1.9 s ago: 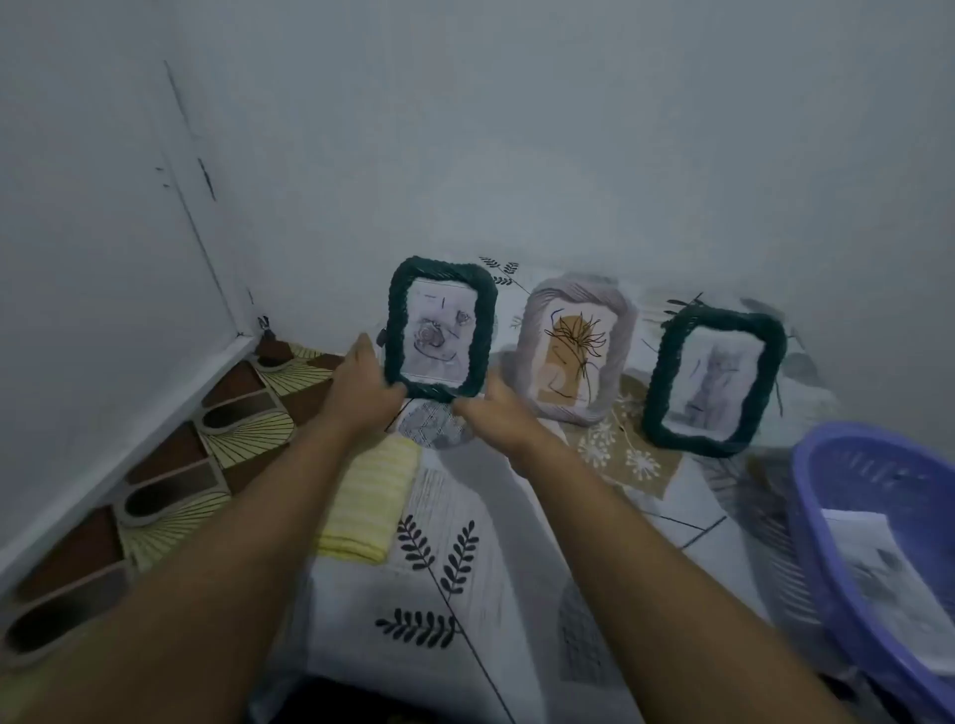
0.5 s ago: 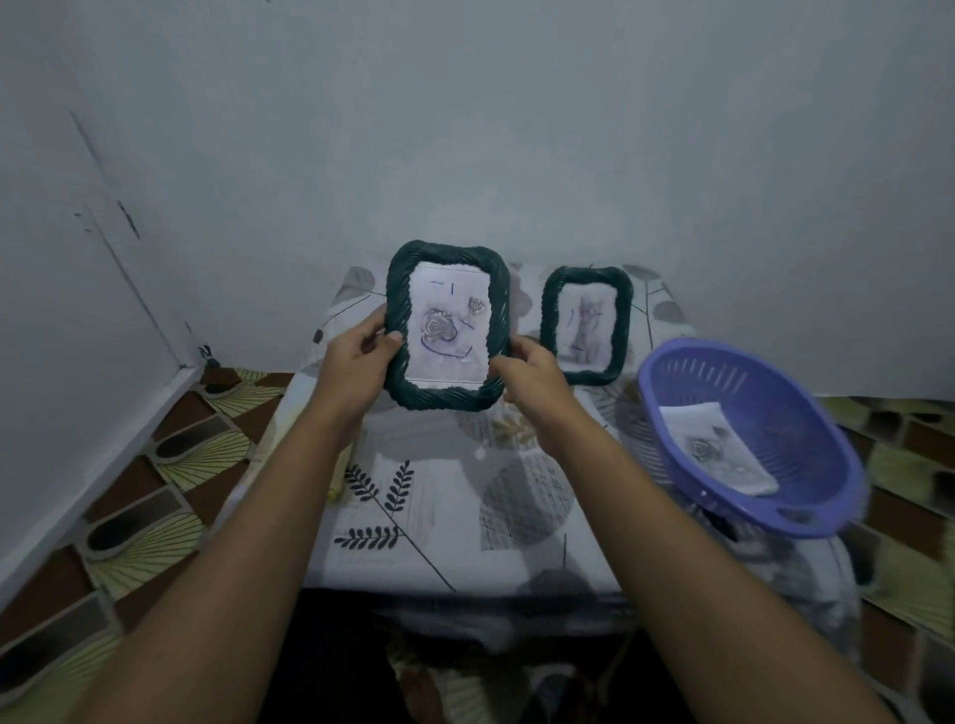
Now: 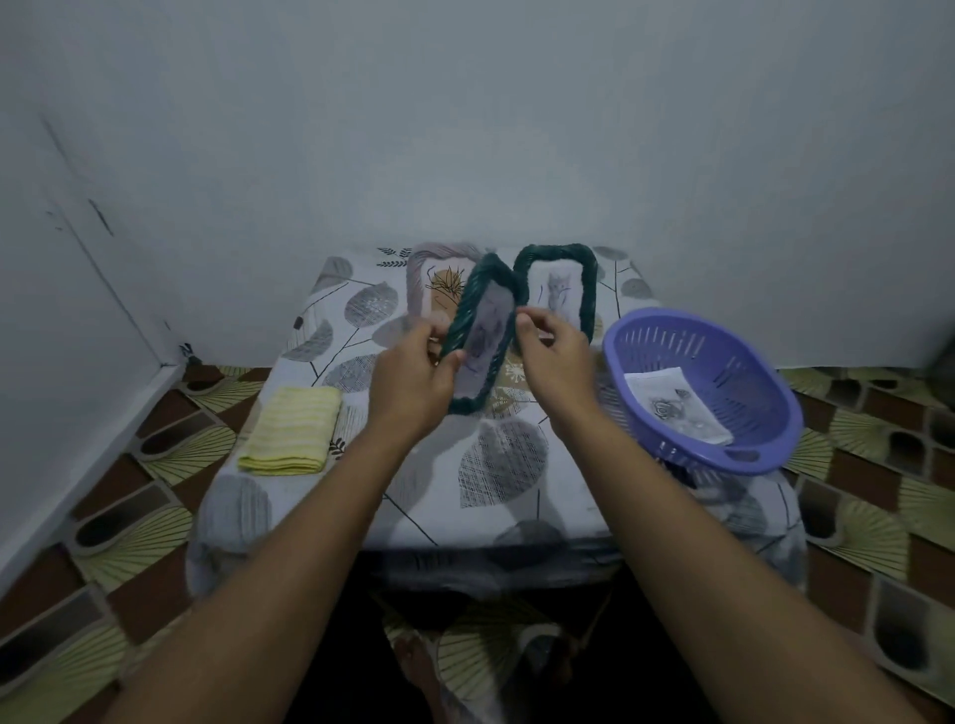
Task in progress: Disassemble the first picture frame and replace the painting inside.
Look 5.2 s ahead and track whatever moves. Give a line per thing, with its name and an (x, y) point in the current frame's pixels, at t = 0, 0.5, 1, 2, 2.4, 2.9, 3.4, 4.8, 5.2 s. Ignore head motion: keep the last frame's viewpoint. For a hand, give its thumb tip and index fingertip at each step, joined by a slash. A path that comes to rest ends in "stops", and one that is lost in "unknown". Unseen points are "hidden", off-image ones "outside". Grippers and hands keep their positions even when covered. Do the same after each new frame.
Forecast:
green braided picture frame: (482, 334) (499, 346) (481, 385) (482, 391) (483, 436) (480, 445) stops
brown cardboard frame backing: hidden (489, 342) (480, 385) (482, 393) (482, 436) (480, 445) stops
left hand: (458, 346)/(451, 336) (472, 380)/(471, 357) (429, 347)/(438, 336) (471, 398)/(453, 379) (480, 441)/(446, 429) (474, 443)/(437, 424) (454, 402)/(429, 381) (464, 426)/(432, 401) (467, 433)/(430, 400)
right hand: (520, 314)/(515, 311) (514, 321)/(517, 332) (534, 346)/(530, 344) (485, 398)/(538, 355) (483, 442)/(517, 404) (491, 446)/(518, 389) (492, 447)/(496, 404) stops

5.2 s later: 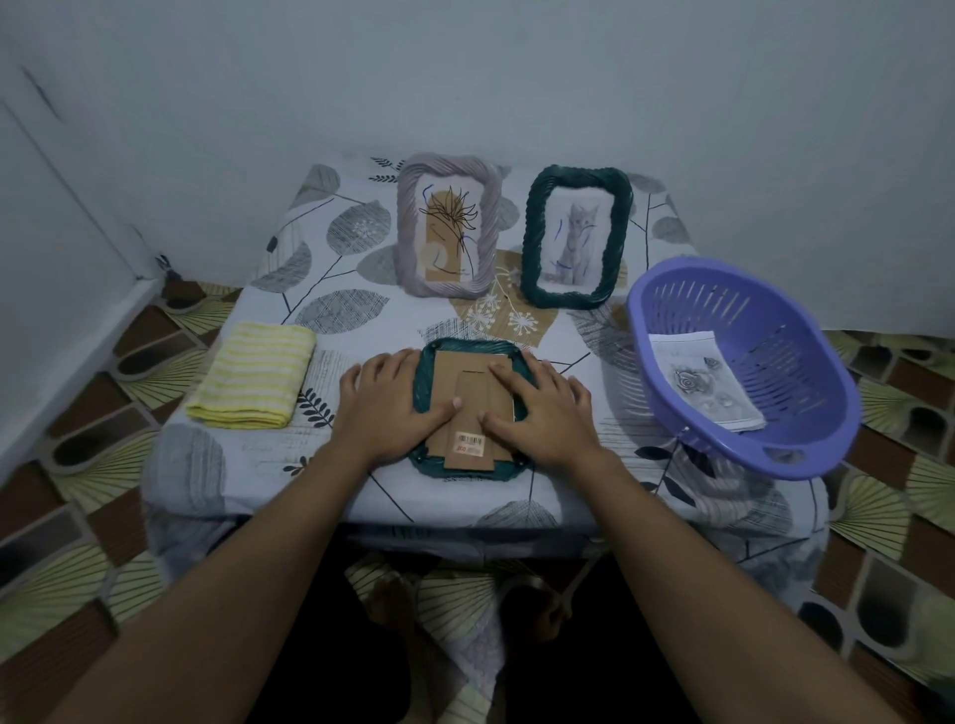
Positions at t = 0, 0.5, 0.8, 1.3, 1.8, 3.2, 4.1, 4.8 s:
left hand: (457, 395)/(417, 350) (457, 394)/(417, 348) (457, 395)/(418, 349) (458, 394)/(419, 350) (457, 395)/(418, 348) (437, 479)/(433, 457) (455, 401)/(402, 352) (456, 403)/(410, 360)
right hand: (481, 413)/(493, 360) (506, 342)/(513, 347) (510, 343)/(514, 346) (519, 353)/(517, 338) (483, 402)/(494, 360) (483, 404)/(485, 366) (482, 405)/(484, 367) (501, 408)/(514, 358)

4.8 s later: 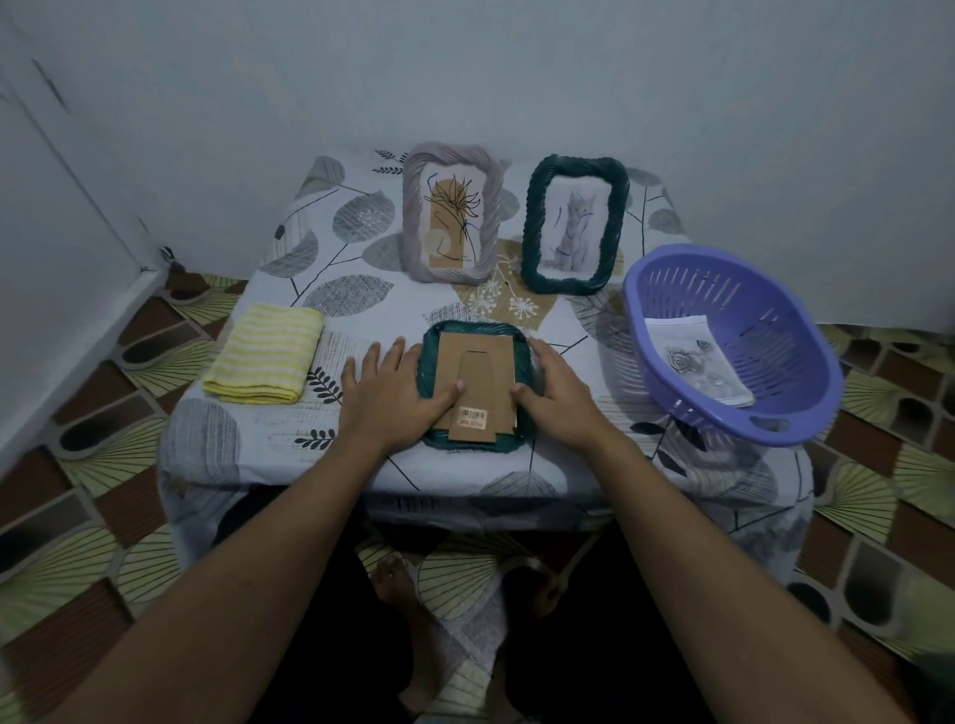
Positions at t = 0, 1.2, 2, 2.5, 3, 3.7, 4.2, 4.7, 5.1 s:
green braided picture frame: (476, 385) (475, 386) (477, 387) (483, 386) (505, 384) (494, 385) stops
brown cardboard frame backing: (475, 385) (474, 386) (474, 386) (480, 385) (502, 383) (501, 373) (472, 345) (386, 373) (384, 380)
left hand: (460, 380)/(415, 341) (460, 380)/(416, 341) (461, 380)/(412, 339) (467, 377)/(438, 359) (489, 379)/(462, 359) (474, 367)/(465, 363) (439, 343)/(432, 338) (377, 375)/(343, 353) (375, 381)/(337, 366)
right hand: (503, 384)/(515, 338) (516, 412)/(532, 391) (517, 411)/(527, 378) (520, 399)/(519, 378) (539, 385)/(523, 382) (532, 369)/(532, 362) (508, 349)/(507, 333) (427, 391)/(424, 361) (421, 397)/(421, 386)

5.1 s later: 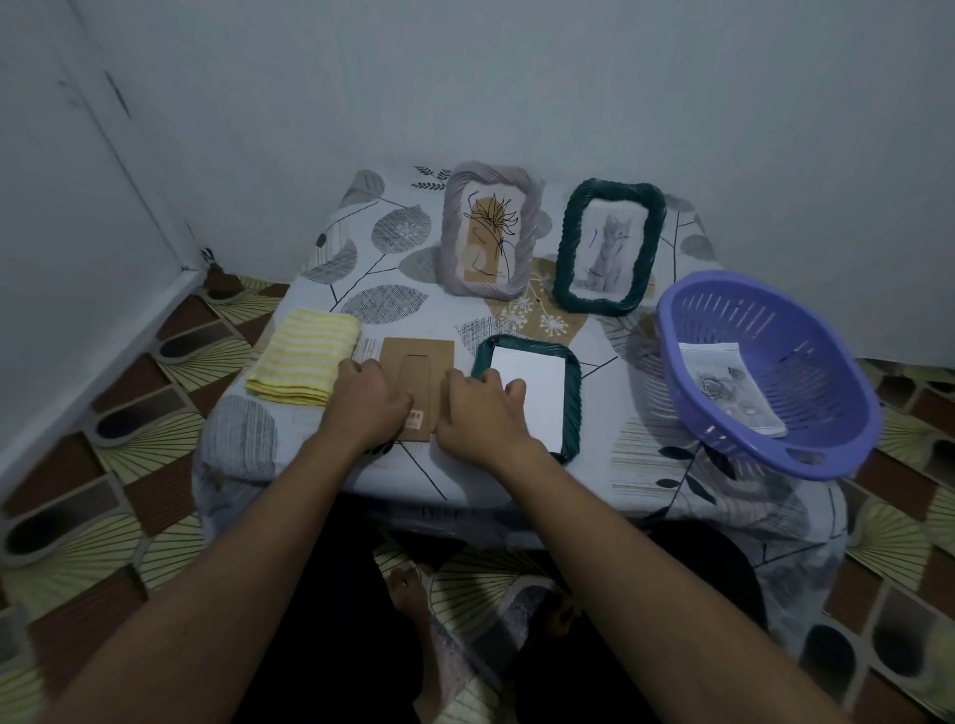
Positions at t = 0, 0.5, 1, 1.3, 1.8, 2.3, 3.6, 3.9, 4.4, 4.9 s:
paper with faint purple sketch: (531, 391) (513, 398) (526, 399) (524, 399) (537, 387) (601, 364) (667, 417) stops
left hand: (407, 388)/(371, 372) (479, 375)/(485, 355) (524, 381)/(498, 350) (523, 382)/(498, 350) (517, 356)/(524, 316) (561, 343)/(559, 307) (632, 384)/(618, 346) (640, 342)/(640, 330) (673, 357)/(661, 359) (673, 357)/(663, 359)
right hand: (453, 407)/(453, 396) (534, 397)/(519, 369) (561, 405)/(565, 375) (559, 407)/(564, 375) (562, 410)/(570, 371) (678, 367)/(685, 332) (685, 386)/(680, 370) (717, 378)/(697, 384) (710, 418)/(720, 415) (723, 414)/(741, 411)

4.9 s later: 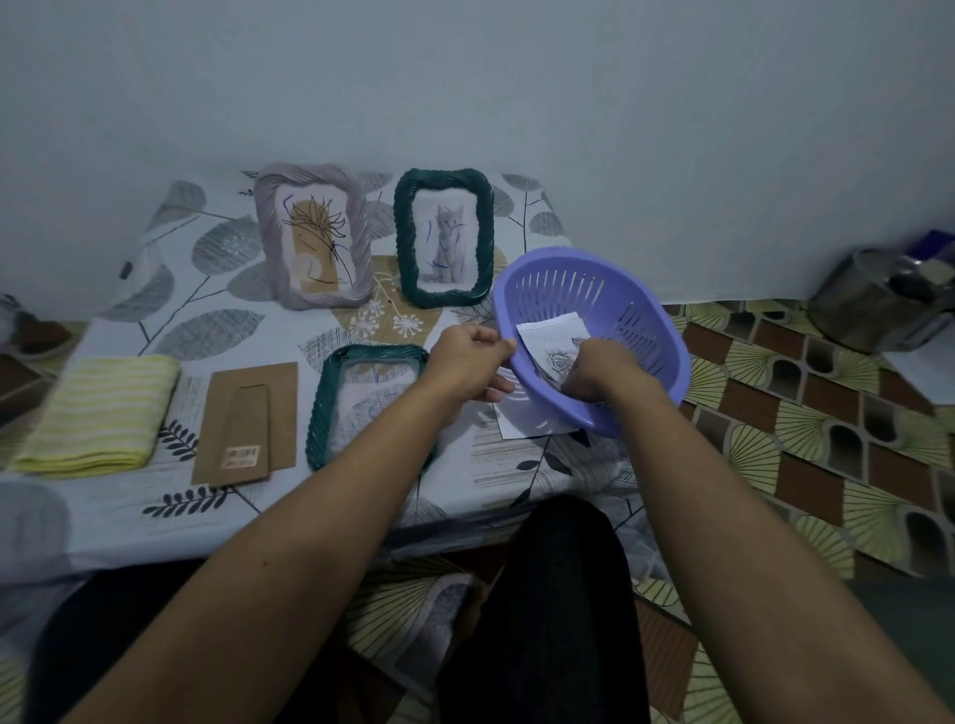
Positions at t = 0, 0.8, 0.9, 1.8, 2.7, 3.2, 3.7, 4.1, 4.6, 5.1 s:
brown cardboard frame backing: (246, 422) (246, 422) (246, 422) (246, 422) (246, 422) (246, 422) (258, 420) (253, 414) (277, 353) (373, 368)
paper with dark gray sketch: (558, 349) (521, 322) (496, 310) (323, 394) (328, 418) (299, 425) (199, 461) stops
left hand: (510, 341)/(504, 344) (471, 332)/(474, 343) (444, 331)/(449, 340) (335, 376)/(326, 368) (345, 393)/(338, 376) (330, 379)/(324, 366) (222, 423)/(193, 429) (203, 416)/(196, 408) (215, 374)/(216, 353) (324, 369)/(317, 364)
right hand: (571, 385)/(585, 380) (549, 327)/(550, 336) (516, 328)/(518, 334) (405, 402)/(418, 375) (411, 415)/(421, 380) (405, 403)/(415, 364) (287, 434)/(288, 428) (281, 435)/(291, 434) (333, 374)/(320, 364) (409, 378)/(405, 388)

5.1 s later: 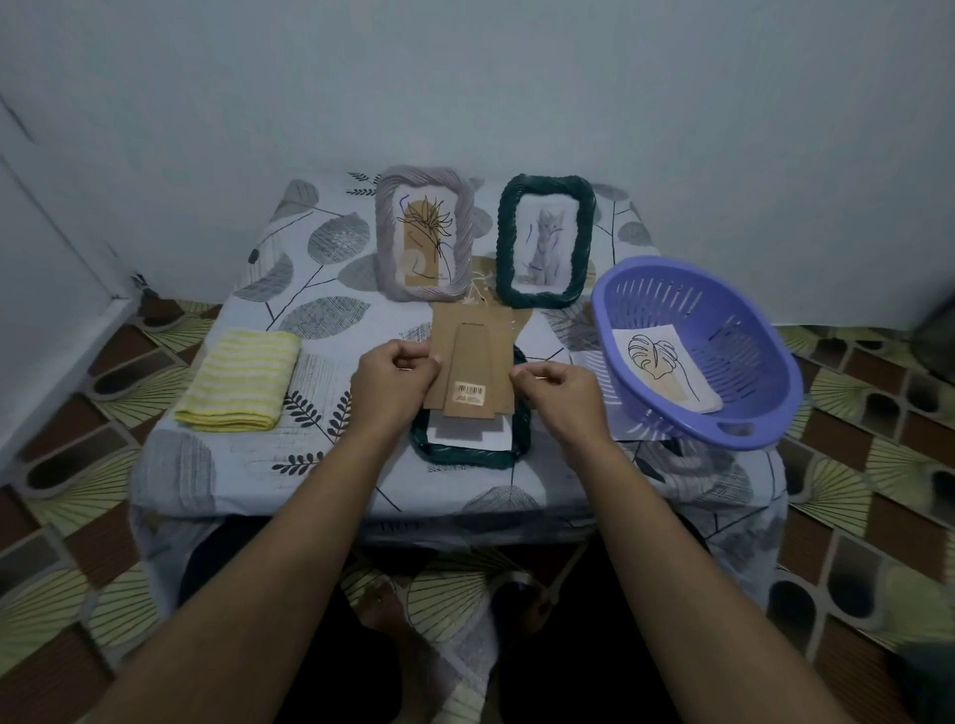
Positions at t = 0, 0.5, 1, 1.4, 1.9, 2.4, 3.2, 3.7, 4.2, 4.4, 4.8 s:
brown cardboard frame backing: (472, 360) (473, 393) (474, 397) (475, 400) (474, 401) (468, 402) stops
left hand: (435, 355)/(429, 350) (440, 386)/(432, 379) (445, 392)/(436, 385) (445, 395)/(437, 387) (447, 395)/(434, 373) (456, 399)/(436, 378) (449, 350)/(442, 336) (445, 348)/(440, 340) (444, 344)/(443, 340) (443, 345)/(446, 342) (437, 339)/(450, 344)
right hand: (512, 371)/(510, 379) (505, 403)/(508, 404) (517, 400)/(516, 404) (518, 403)/(518, 407) (509, 405)/(513, 378) (484, 386)/(491, 353) stops

